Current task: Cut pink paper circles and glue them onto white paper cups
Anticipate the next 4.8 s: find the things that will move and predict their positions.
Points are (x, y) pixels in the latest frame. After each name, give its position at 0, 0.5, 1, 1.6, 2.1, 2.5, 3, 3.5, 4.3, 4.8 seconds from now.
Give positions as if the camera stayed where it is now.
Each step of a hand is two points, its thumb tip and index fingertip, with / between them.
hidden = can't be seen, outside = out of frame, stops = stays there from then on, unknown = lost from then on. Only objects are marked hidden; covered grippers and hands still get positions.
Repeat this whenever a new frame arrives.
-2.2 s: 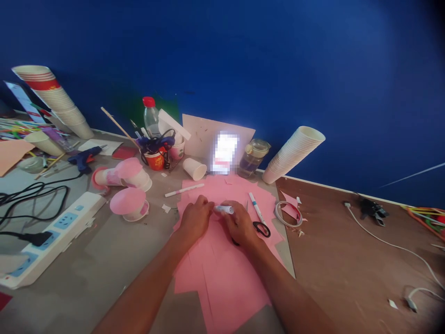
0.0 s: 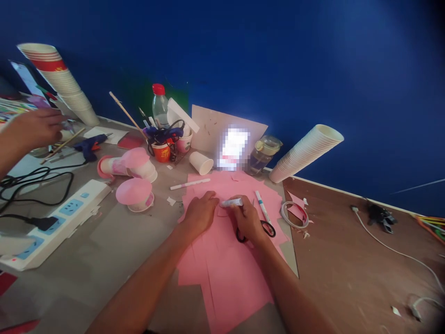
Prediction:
white glue stick: (232, 202) (233, 201) (235, 201) (232, 203) (235, 199) (235, 199) (233, 206) (253, 190) (248, 192) (245, 193)
left hand: (212, 205)/(219, 203) (212, 205)/(219, 203) (212, 205)/(219, 203) (212, 205)/(219, 203) (212, 205)/(219, 202) (212, 205)/(220, 202) (211, 206)/(218, 203) (210, 201)/(218, 197) (212, 202)/(209, 195) (210, 201)/(209, 200)
right hand: (234, 203)/(231, 200) (235, 202)/(233, 199) (237, 200)/(235, 199) (233, 204)/(230, 202) (238, 198)/(237, 197) (237, 200)/(235, 197) (237, 202)/(235, 205) (257, 196)/(257, 186) (249, 199)/(249, 191) (245, 199)/(245, 193)

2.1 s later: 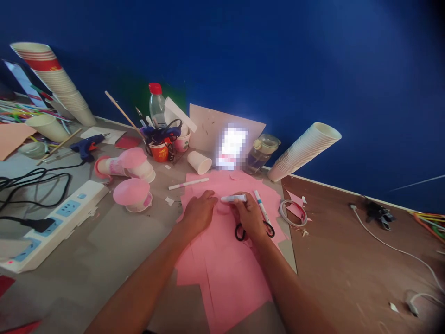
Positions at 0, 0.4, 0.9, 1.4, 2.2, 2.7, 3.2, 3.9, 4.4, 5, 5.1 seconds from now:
white glue stick: (234, 199) (234, 199) (232, 206) (252, 189) (247, 192) (244, 192) (246, 193) stops
pink paper circle: (222, 206) (222, 206) (222, 204) (221, 206) (221, 206) (221, 206) (221, 206) (219, 203) (222, 196) (227, 199) (227, 199)
left hand: (211, 205)/(218, 202) (211, 205)/(219, 202) (210, 206)/(217, 203) (209, 201)/(217, 196) (211, 201)/(208, 195) (209, 201)/(208, 199) (210, 201)/(208, 198) (206, 197)/(207, 201) (209, 192)/(208, 196) (214, 193)/(211, 192) (216, 194)/(213, 194)
right hand: (237, 198)/(236, 197) (236, 199)/(234, 196) (236, 201)/(234, 204) (256, 196)/(256, 186) (248, 198)/(248, 190) (244, 198)/(244, 192) (247, 200)/(253, 186) (229, 212)/(229, 200) (235, 207)/(236, 193) (239, 201)/(238, 207) (240, 201)/(237, 205)

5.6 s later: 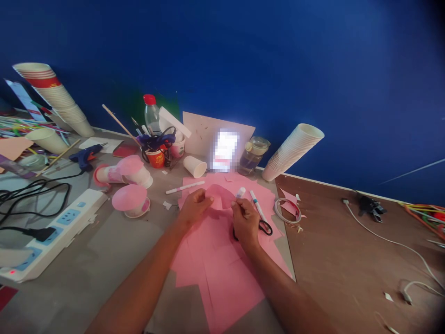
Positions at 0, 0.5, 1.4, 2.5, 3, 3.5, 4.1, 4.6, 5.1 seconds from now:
left hand: (213, 198)/(206, 202) (213, 198)/(208, 202) (214, 197)/(212, 199) (221, 203)/(222, 205) (222, 203)/(223, 206) (223, 206)/(225, 207) (223, 204)/(223, 206) stops
right hand: (235, 202)/(232, 206) (230, 202)/(229, 205) (230, 201)/(230, 207) (223, 204)/(222, 208) (223, 203)/(224, 209) (225, 202)/(226, 212) (225, 203)/(224, 209) (224, 202)/(224, 214) (225, 201)/(224, 206)

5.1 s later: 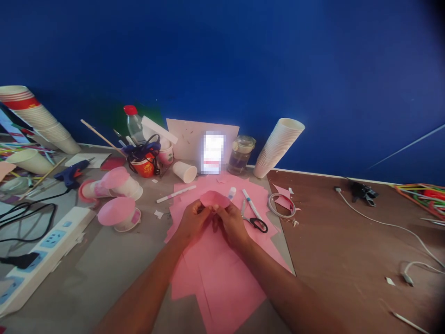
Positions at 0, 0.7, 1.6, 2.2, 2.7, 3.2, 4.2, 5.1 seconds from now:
white glue stick: (232, 193) (232, 193) (233, 194) (222, 200) (211, 208) (215, 203) (205, 201) (206, 202)
pink paper circle: (214, 199) (208, 196) (211, 202) (211, 202) (202, 205) (210, 209) (203, 206) (203, 207)
left hand: (212, 206)/(213, 210) (206, 202)/(204, 207) (187, 198)/(190, 186) (190, 192)/(198, 192) (189, 191)/(199, 196) (210, 203)/(214, 200) (203, 199)/(206, 199) (204, 199)/(205, 200)

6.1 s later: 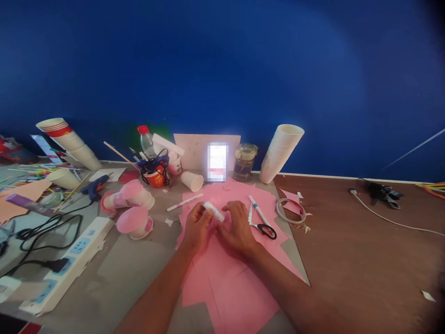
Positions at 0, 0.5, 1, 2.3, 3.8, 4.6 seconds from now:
white glue stick: (214, 212) (214, 210) (220, 210) (217, 210) (220, 210) (235, 199)
left hand: (212, 208)/(211, 209) (211, 207)/(211, 209) (201, 202)/(204, 198) (203, 204)/(202, 199) (214, 216)/(208, 204) (205, 211)/(206, 202)
right hand: (220, 221)/(221, 211) (219, 224)/(220, 207) (224, 215)/(219, 208) (224, 216)/(218, 208) (230, 215)/(221, 207) (239, 205)/(236, 198)

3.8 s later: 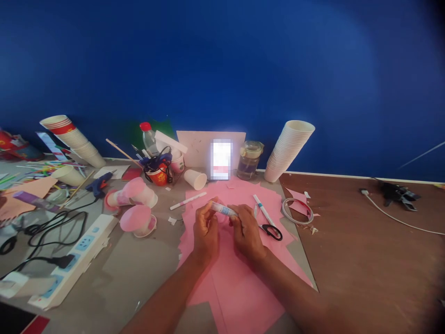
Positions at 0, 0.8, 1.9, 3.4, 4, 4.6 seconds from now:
white glue stick: (224, 210) (238, 198) (247, 183) stops
pink paper circle: (218, 210) (215, 210) (222, 217) (236, 215) (240, 208) (240, 204)
white paper cup: (196, 179) (196, 179) (196, 179) (195, 179) (200, 185) (221, 213)
left hand: (218, 216)/(212, 203) (208, 210)/(209, 201) (218, 210)/(221, 209) (197, 182)/(186, 170) (208, 192)/(190, 170) (231, 238)/(221, 204)
right hand: (234, 215)/(225, 206) (243, 204)/(240, 197) (223, 237)/(227, 196) (229, 229)/(236, 195) (234, 219)/(241, 189) (231, 213)/(240, 188)

